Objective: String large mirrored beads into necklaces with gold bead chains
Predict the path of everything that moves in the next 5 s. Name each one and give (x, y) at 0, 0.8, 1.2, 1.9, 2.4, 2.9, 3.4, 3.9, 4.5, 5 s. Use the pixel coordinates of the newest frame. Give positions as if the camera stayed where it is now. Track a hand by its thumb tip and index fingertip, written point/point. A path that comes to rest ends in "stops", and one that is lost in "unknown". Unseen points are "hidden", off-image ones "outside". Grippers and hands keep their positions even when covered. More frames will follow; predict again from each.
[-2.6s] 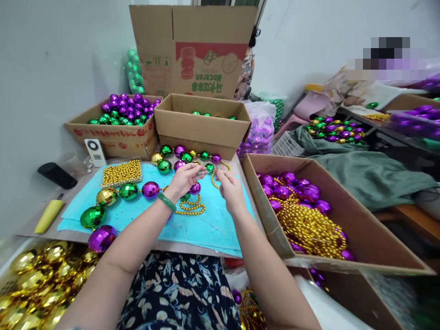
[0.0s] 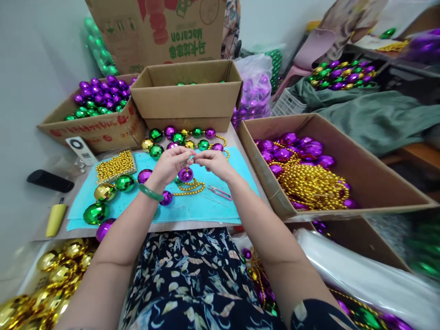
large mirrored bead necklace with gold chain: (141, 183) (128, 190) (139, 187) (136, 178) (132, 179) (128, 180) (156, 175) (151, 165) (151, 166) (148, 165)
left hand: (192, 152)/(191, 154) (180, 148)/(179, 149) (185, 171)/(185, 169) (40, 77)/(38, 87) unknown
right hand: (195, 160)/(193, 160) (183, 165)/(184, 166) (175, 159)/(176, 160) (180, 75)/(178, 76) unknown

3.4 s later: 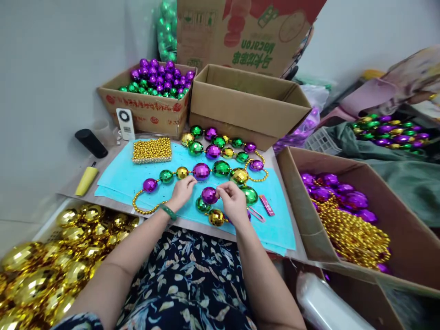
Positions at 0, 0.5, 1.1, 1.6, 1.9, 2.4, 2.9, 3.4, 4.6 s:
large mirrored bead necklace with gold chain: (201, 172) (200, 161) stops
left hand: (196, 182)/(198, 186) (196, 171)/(198, 175) (188, 181)/(192, 178) (185, 178)/(191, 175) (189, 174)/(190, 178) (185, 181)/(194, 174) (189, 177)/(192, 178) (192, 180)/(186, 184) (190, 179)/(187, 182)
right hand: (217, 187)/(218, 191) (206, 172)/(209, 175) (195, 177)/(193, 179) (189, 179)/(190, 181) (192, 178)/(190, 178) (191, 180)/(192, 182) (192, 178)/(192, 180) (193, 182)/(191, 183) (185, 178)/(184, 180)

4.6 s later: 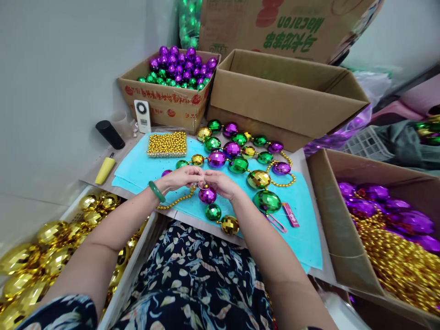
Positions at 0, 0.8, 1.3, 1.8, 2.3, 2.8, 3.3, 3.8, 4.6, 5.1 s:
left hand: (206, 180)/(201, 182) (207, 175)/(202, 178) (210, 179)/(208, 182) (210, 177)/(209, 182) (205, 176)/(204, 179) (206, 186)/(204, 190) (203, 185)/(202, 189) (211, 190)/(208, 195) (209, 194)/(207, 195) (208, 179)/(206, 183)
right hand: (200, 178)/(198, 180) (218, 183)/(215, 186) (204, 184)/(204, 182) (207, 187)/(205, 184) (212, 187)/(215, 185) (225, 177)/(229, 181) (215, 183)/(220, 185) (215, 187)/(219, 188) (213, 178)/(218, 182) (210, 189)/(209, 192)

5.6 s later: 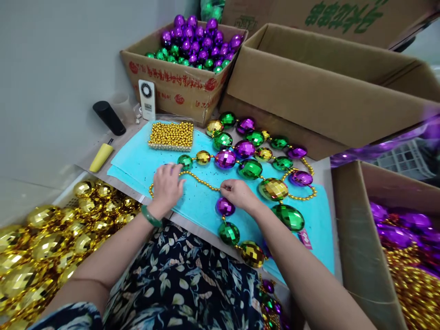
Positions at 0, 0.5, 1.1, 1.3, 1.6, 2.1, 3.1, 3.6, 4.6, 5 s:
left hand: (184, 179)/(182, 168) (201, 182)/(206, 179) (206, 181)/(203, 184) (214, 189)/(209, 193) (215, 192)/(209, 196) (219, 194)/(215, 198) (219, 194)/(222, 192) (215, 189)/(216, 192) (213, 192)/(220, 189) (210, 193)/(217, 189)
right hand: (223, 190)/(221, 195) (219, 189)/(218, 193) (214, 187)/(215, 190) (215, 183)/(217, 186) (215, 181)/(218, 183) (220, 179)/(223, 181) (227, 182)/(227, 185) (218, 186)/(219, 185) (213, 195)/(215, 196) (209, 194)/(212, 196)

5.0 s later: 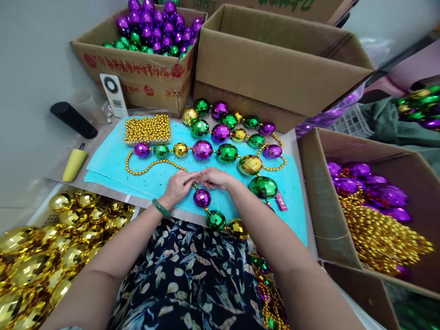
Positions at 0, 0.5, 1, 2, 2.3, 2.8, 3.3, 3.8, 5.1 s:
left hand: (195, 179)/(201, 174) (193, 181)/(199, 170) (194, 181)/(200, 169) (190, 183)/(194, 182) (183, 189)/(188, 190) (181, 173)/(184, 172) (190, 178)/(191, 182) (196, 176)/(199, 180) (193, 182)/(199, 176)
right hand: (194, 181)/(197, 182) (195, 181)/(198, 182) (196, 179)/(196, 180) (203, 179)/(205, 179) (210, 177)/(213, 177) (206, 169)/(212, 169) (197, 173)/(202, 173) (206, 170)/(204, 173) (195, 182)/(194, 181)

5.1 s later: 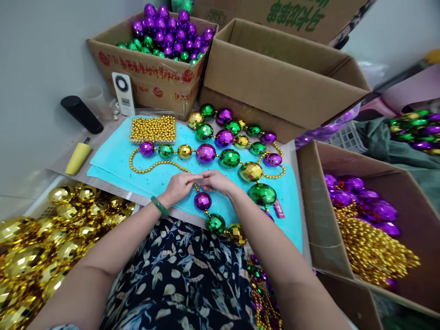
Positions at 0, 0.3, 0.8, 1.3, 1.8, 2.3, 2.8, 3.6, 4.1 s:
large mirrored bead necklace with gold chain: (206, 155) (205, 155) (205, 155) (205, 155) (226, 181) (226, 191) (243, 205) (238, 195) (233, 203)
pink thread snips: hidden hidden hidden hidden hidden (278, 221) (277, 216) (274, 203) (246, 198)
left hand: (196, 184)/(202, 178) (197, 183)/(201, 179) (188, 171)/(190, 171) (192, 163)/(193, 168) (225, 162)/(225, 159) (231, 179)/(223, 175) (252, 191)/(240, 188) (250, 176)/(238, 178) (246, 184)/(236, 184)
right hand: (198, 184)/(197, 183) (197, 184)/(199, 184) (210, 166)/(214, 168) (200, 177)/(202, 171) (222, 150)/(223, 155) (307, 195)/(300, 193) (272, 217)/(273, 219) (261, 203)/(254, 192) (240, 197)/(230, 189)

